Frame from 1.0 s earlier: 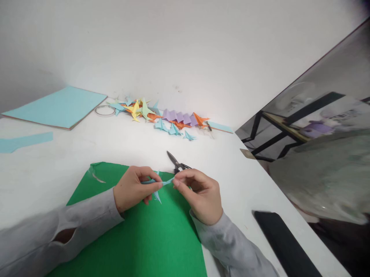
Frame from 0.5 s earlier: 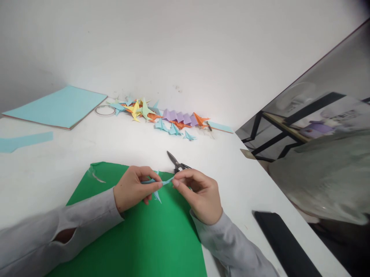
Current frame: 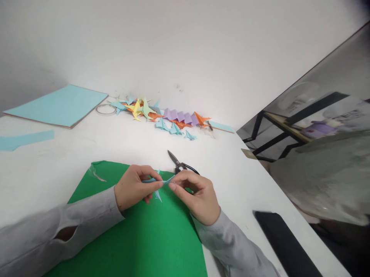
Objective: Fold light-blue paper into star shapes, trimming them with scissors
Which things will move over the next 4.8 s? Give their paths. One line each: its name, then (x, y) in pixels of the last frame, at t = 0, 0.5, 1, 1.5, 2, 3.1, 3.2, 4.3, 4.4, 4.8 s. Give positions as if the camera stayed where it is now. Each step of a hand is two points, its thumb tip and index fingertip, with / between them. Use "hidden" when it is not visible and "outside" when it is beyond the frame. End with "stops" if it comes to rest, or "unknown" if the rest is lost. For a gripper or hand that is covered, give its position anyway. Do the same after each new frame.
left hand: (165, 184)/(162, 186) (167, 187)/(165, 188) (167, 187)/(166, 190) (165, 187)/(164, 191) (165, 185)/(164, 188) (164, 188)/(165, 192) stops
right hand: (171, 183)/(171, 186) (170, 184)/(170, 184) (171, 183)/(168, 189) (171, 187)/(168, 190) (171, 188)/(167, 188) (163, 184)/(166, 193) (164, 185)/(166, 194) (166, 184)/(167, 188) stops

